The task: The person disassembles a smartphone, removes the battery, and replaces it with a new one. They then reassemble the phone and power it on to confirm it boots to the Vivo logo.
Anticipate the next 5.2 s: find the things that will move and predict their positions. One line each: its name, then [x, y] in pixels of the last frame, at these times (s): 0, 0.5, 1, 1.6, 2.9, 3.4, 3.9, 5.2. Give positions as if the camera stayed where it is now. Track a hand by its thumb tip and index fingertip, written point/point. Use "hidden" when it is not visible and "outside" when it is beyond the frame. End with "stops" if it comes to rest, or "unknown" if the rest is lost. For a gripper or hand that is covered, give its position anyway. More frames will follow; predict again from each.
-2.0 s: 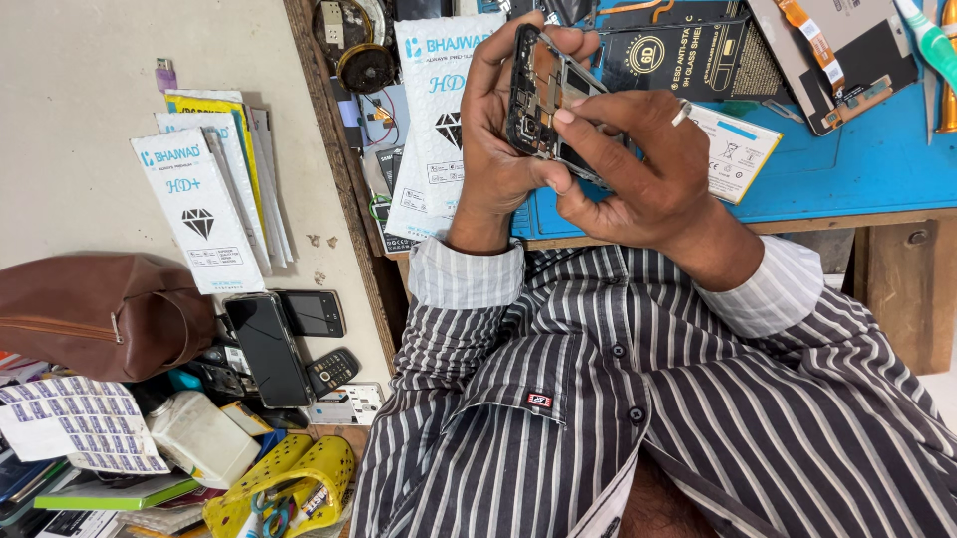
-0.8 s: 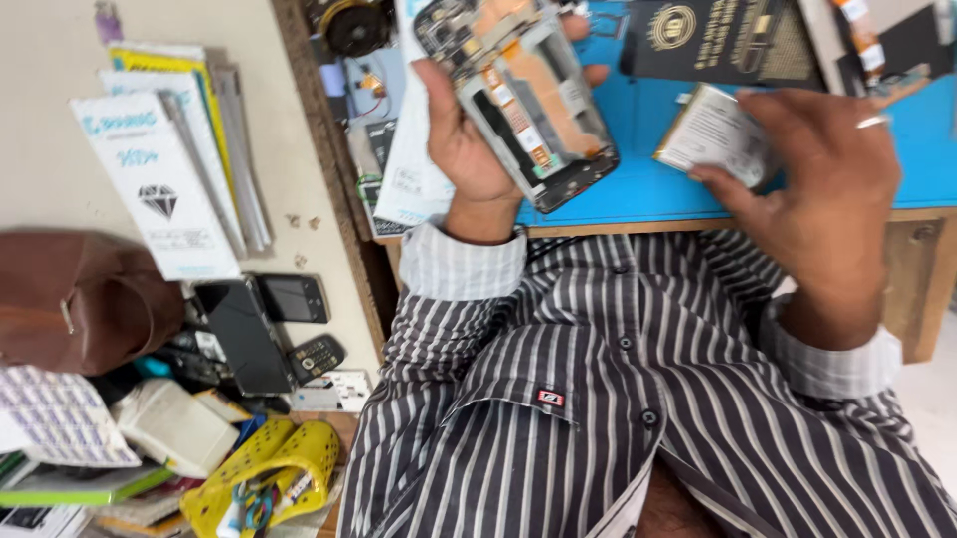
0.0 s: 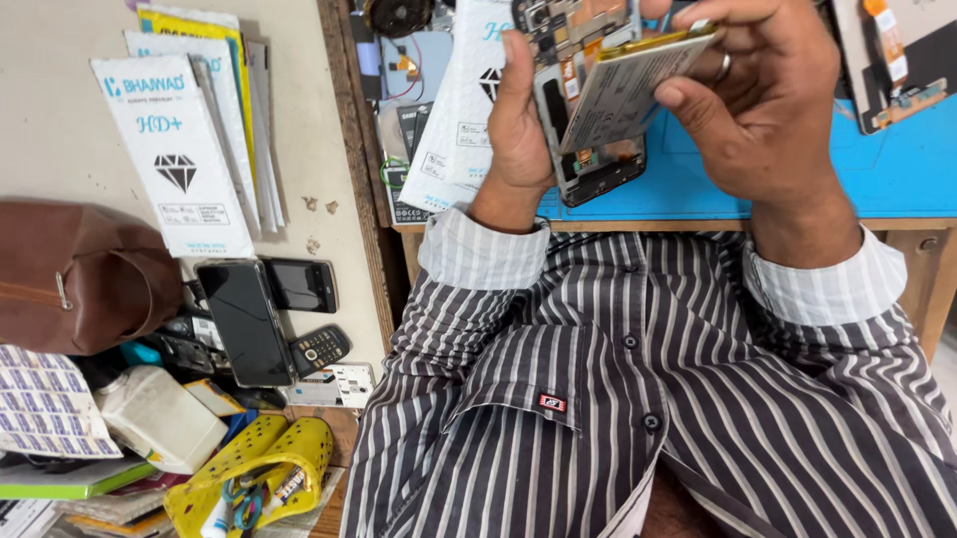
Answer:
Vivo smartphone: [583, 82] [578, 70] [579, 73] [584, 65] [613, 107] [592, 88] [588, 81] [586, 111]
white phone battery: [636, 87] [608, 111] [588, 112] [590, 101] hidden hidden hidden hidden
left hand: [508, 45]/[629, 22] [509, 34]/[624, 11] [502, 36]/outside [494, 38]/[620, 2] [585, 86]/outside [609, 79]/[571, 14] [610, 73]/[567, 29] [601, 93]/[553, 51]
right hand: [671, 80]/[700, 25] [641, 101]/[648, 36] [632, 73]/[650, 35] [638, 55]/[619, 23] [653, 197]/[638, 106] [658, 106]/[649, 96] [650, 101]/[649, 103] [635, 136]/[634, 129]

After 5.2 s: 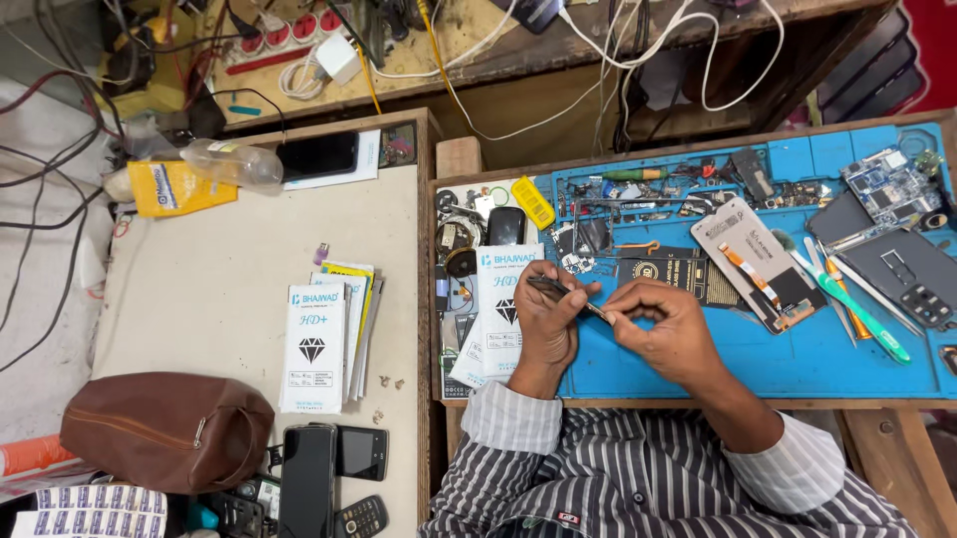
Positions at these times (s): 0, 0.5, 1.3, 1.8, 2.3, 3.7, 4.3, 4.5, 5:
Vivo smartphone: [576, 300] [575, 288] [588, 285] [589, 287] [597, 292] [643, 272] [649, 282] [647, 281] [648, 273]
left hand: [583, 290]/[557, 272] [589, 283]/[562, 266] [601, 279]/[574, 264] [602, 281]/[572, 266] [592, 269]/[563, 256] [624, 293]/[614, 255] [633, 297]/[619, 263] [630, 296]/[618, 261] [625, 295]/[616, 258]
right hand: [606, 314]/[604, 310] [616, 310]/[612, 304] [628, 300]/[625, 296] [625, 302]/[627, 299] [631, 308]/[630, 289] [667, 319]/[671, 286] [671, 326]/[678, 277] [668, 333]/[683, 273] [662, 333]/[683, 281]

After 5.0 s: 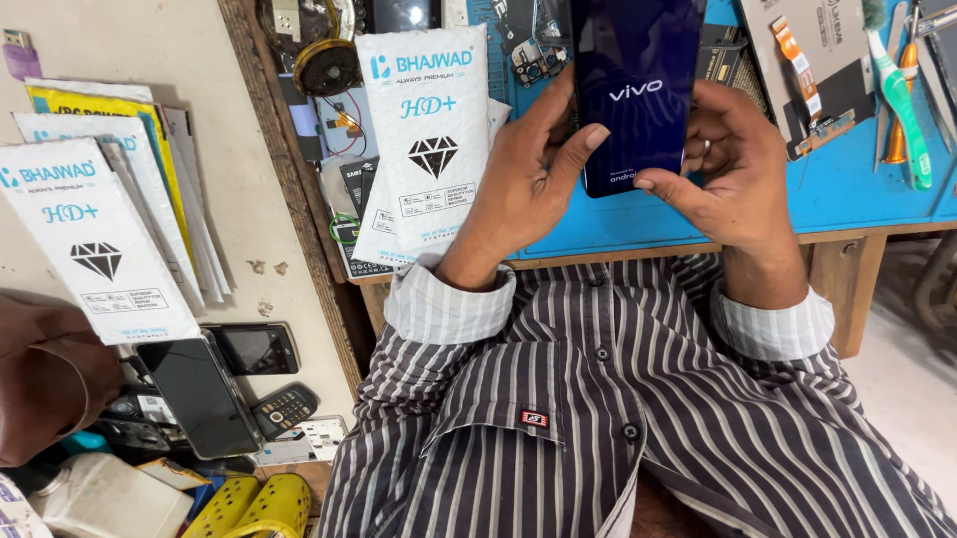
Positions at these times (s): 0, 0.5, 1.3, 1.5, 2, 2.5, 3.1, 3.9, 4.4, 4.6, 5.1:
Vivo smartphone: [636, 82] [625, 92] [630, 94] [631, 90] [626, 101] [627, 111] [622, 106] [605, 105] [566, 107] [522, 90] [512, 77]
left hand: [601, 134]/[585, 56] [598, 125]/[582, 61] [614, 139]/[591, 61] [614, 137]/[592, 60] [609, 141]/[584, 63] [610, 143]/[587, 67] [605, 142]/[583, 59] [609, 181]/[617, 111] [573, 184]/[619, 103] [515, 155]/[577, 82] [486, 126]/[549, 60]
right hand: [639, 176]/[683, 90] [623, 196]/[683, 70] [662, 159]/[698, 90] [671, 154]/[690, 124] [667, 151]/[683, 128] [666, 147]/[681, 121] [662, 149]/[676, 127] [652, 165]/[640, 142] [623, 164]/[608, 148] [639, 160]/[626, 135] [604, 192]/[624, 155]

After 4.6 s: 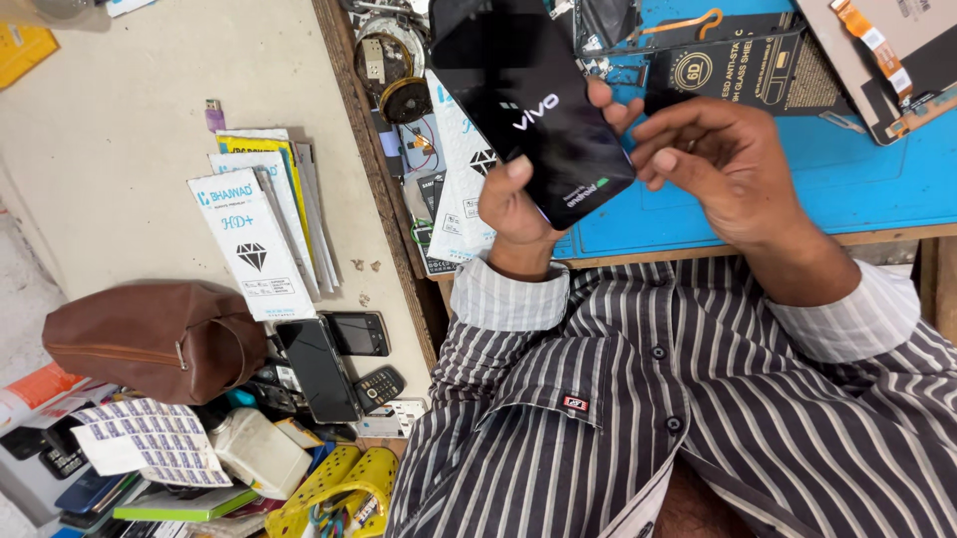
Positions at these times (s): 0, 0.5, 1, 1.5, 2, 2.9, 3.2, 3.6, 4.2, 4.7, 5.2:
Vivo smartphone: [531, 105] [524, 94] [545, 98] [544, 98] [547, 99] [543, 105] [541, 106] [547, 104] [526, 85] [548, 104] [466, 127]
phone display panel with orange ribbon cable: [890, 60] [890, 60] [890, 60] [890, 60] [890, 60] [890, 60] [890, 60] [890, 60] [857, 34] outside outside
left hand: [527, 162]/[583, 92] [503, 139]/[559, 75] [494, 142]/[568, 68] [464, 111]/[571, 75] [463, 110]/[571, 71] [467, 106]/[580, 68] [468, 111]/[574, 61] [464, 115]/[583, 67] [453, 116]/[578, 68] [475, 126]/[609, 96] [394, 153]/[522, 102]
right hand: [658, 158]/[646, 135] [617, 190]/[631, 154] [588, 178]/[571, 174] [578, 175]/[562, 165] [586, 179]/[564, 168] [603, 202]/[600, 155] [603, 196]/[598, 154] [608, 198]/[600, 156] [792, 126]/[870, 41] [891, 62]/[924, 19] outside

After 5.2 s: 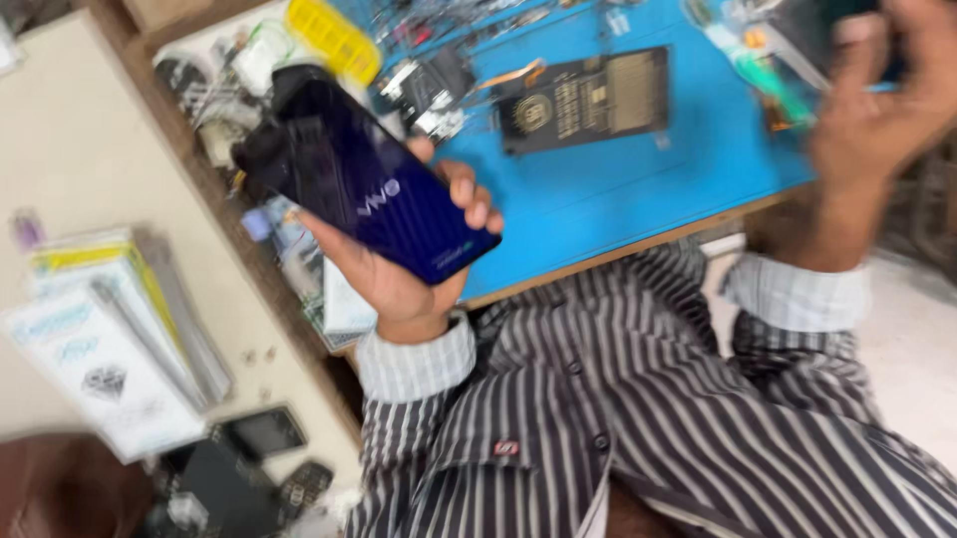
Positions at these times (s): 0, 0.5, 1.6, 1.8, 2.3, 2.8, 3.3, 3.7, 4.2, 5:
Vivo smartphone: [371, 182] [136, 246] [488, 312] [542, 278] [563, 234] [506, 15] [347, 5] outside outside outside
phone display panel with orange ribbon cable: [845, 37] hidden hidden hidden hidden hidden outside stops
white Bhajwad screen protector packets: [344, 299] [344, 299] [252, 298] [227, 346] [304, 330] [239, 271] stops
left hand: [293, 217]/[426, 152] [87, 311]/[175, 192] [411, 285]/[517, 278] [444, 240]/[537, 196] [434, 215]/[492, 130] [392, 59]/[441, 6] [247, 48]/outside outside outside outside
right hand: [782, 55]/[821, 33] [631, 119]/[631, 85] [292, 242]/[267, 202] [251, 305]/[196, 288] [323, 299]/[277, 282] [398, 3]/outside [761, 204]/[739, 191] [809, 469]/[752, 405] outside/[780, 430] outside/[834, 438]

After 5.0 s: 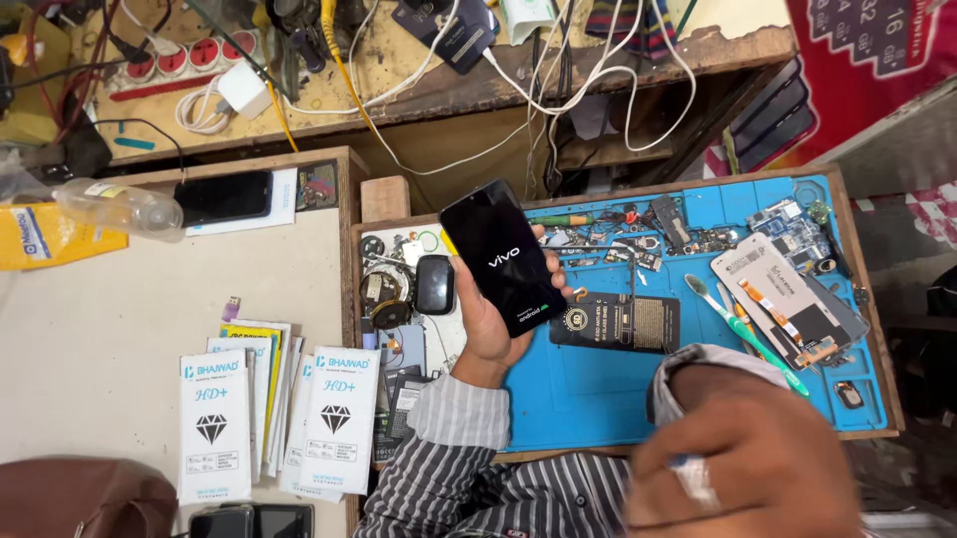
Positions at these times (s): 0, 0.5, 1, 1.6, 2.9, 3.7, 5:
black and gold glass shield protector: [615, 321] [615, 321] [615, 321] [615, 321] [615, 321] [615, 321] [616, 282]
left hand: [447, 258]/[537, 229] [448, 254]/[536, 224] [448, 250]/[541, 229] [457, 248]/[548, 235] [447, 238]/[526, 242] [426, 243]/[509, 237] [453, 249]/[526, 243]
right hand: outside/[674, 519] outside [842, 516]/outside [620, 310]/[612, 302] [602, 308]/[602, 303] [651, 285]/[642, 280] [632, 304]/[641, 251]

